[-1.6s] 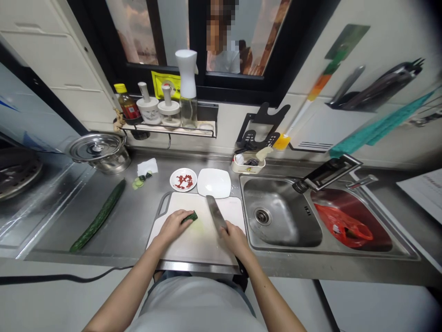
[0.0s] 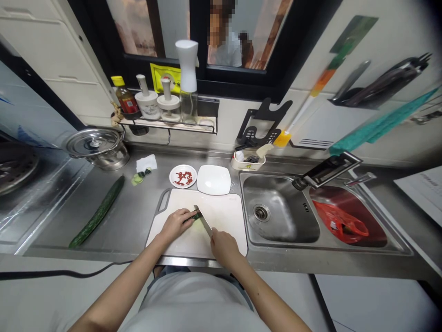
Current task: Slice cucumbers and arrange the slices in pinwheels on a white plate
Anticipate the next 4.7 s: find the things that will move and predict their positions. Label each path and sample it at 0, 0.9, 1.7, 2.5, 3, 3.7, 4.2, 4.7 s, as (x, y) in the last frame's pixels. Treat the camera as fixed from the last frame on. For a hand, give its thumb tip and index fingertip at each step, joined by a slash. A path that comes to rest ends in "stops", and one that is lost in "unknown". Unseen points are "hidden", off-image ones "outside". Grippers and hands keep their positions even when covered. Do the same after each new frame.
kitchen knife with black handle: (211, 233) (207, 229) (208, 232) (204, 226) (209, 233) stops
right hand: (215, 237)/(212, 236) (211, 231)/(208, 231) (213, 235)/(209, 233) (208, 229)/(205, 228) (214, 238)/(210, 237) stops

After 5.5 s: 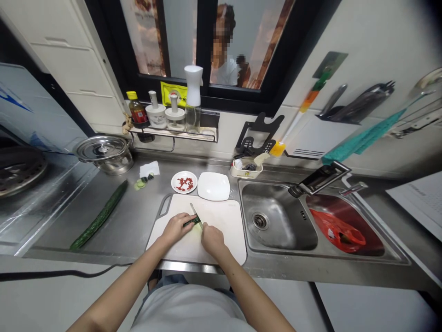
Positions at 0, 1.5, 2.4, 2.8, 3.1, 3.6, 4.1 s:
kitchen knife with black handle: (204, 228) (224, 230) (230, 230) (231, 232) (231, 232) (215, 228) (208, 230)
round cucumber slice: hidden (203, 217) (177, 199) stops
left hand: (193, 222)/(197, 216) (203, 217)/(202, 212) (175, 197)/(174, 199) (174, 196)/(174, 198) (174, 196)/(175, 198) (190, 215)/(192, 214) (193, 221)/(196, 217)
right hand: (208, 231)/(204, 229) (225, 232)/(223, 223) (231, 235)/(231, 225) (231, 234)/(231, 227) (230, 234)/(230, 227) (218, 231)/(217, 231) (211, 231)/(210, 231)

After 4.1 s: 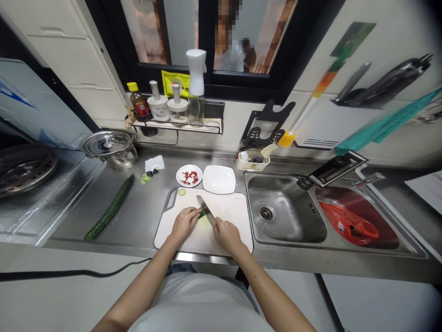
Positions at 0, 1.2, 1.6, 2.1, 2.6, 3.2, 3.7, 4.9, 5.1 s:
kitchen knife with black handle: (214, 223) (218, 232) (214, 226) (216, 230) (215, 230) (213, 226) (212, 226) stops
right hand: (218, 224)/(216, 225) (223, 235)/(220, 233) (218, 229)/(215, 228) (221, 233)/(217, 232) (220, 232)/(216, 231) (217, 228)/(214, 228) (216, 228)/(213, 227) stops

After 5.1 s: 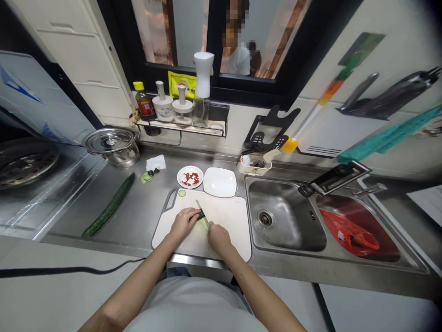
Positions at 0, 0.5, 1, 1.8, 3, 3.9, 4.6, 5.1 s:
kitchen knife with black handle: (209, 226) (208, 223) (211, 231) (209, 227) (219, 247) (229, 229) (226, 229) (231, 229)
thin cucumber slice: hidden hidden hidden hidden hidden (211, 215) (202, 216) (170, 194)
left hand: (198, 214)/(202, 211) (198, 215)/(202, 212) (198, 215)/(201, 212) (198, 215)/(201, 212) (198, 215)/(202, 212) (193, 205)/(195, 201) (206, 216)/(206, 215) unknown
right hand: (213, 228)/(210, 228) (213, 228)/(209, 226) (215, 235)/(212, 234) (214, 231)/(210, 229) (224, 251)/(220, 248) (233, 235)/(231, 225) (231, 234)/(227, 221) (236, 237)/(233, 226)

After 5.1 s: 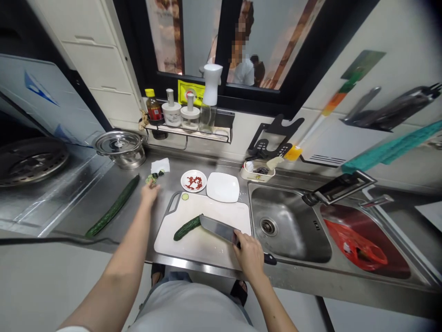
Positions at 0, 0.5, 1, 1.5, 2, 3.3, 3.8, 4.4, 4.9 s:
kitchen knife with black handle: (233, 236) (232, 235) (222, 233) (216, 233) (215, 232) (217, 238) (217, 240) (212, 233) (212, 231)
thin cucumber slice: (174, 197) (151, 180) stops
right hand: (238, 245)/(235, 232) (234, 237)/(231, 237) (223, 234)/(223, 237) (218, 233)/(217, 235) (217, 234)/(216, 236) (221, 242)/(218, 241) (220, 243)/(217, 242) (216, 236)/(213, 235) (215, 234)/(212, 234)

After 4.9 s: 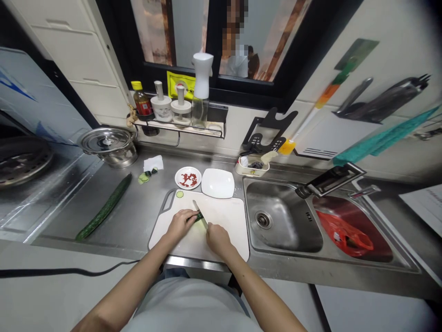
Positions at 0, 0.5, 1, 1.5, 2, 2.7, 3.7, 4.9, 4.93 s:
kitchen knife with black handle: (208, 227) (209, 229) (206, 226) (206, 226) (211, 236) (206, 224) (204, 221) (218, 244) (218, 245)
right hand: (211, 229)/(208, 229) (212, 232)/(209, 232) (210, 228)/(207, 229) (211, 229)/(207, 228) (216, 240)/(212, 239) (210, 228)/(207, 228) (208, 225)/(205, 225) (221, 245)/(218, 246) (221, 245)/(219, 246)

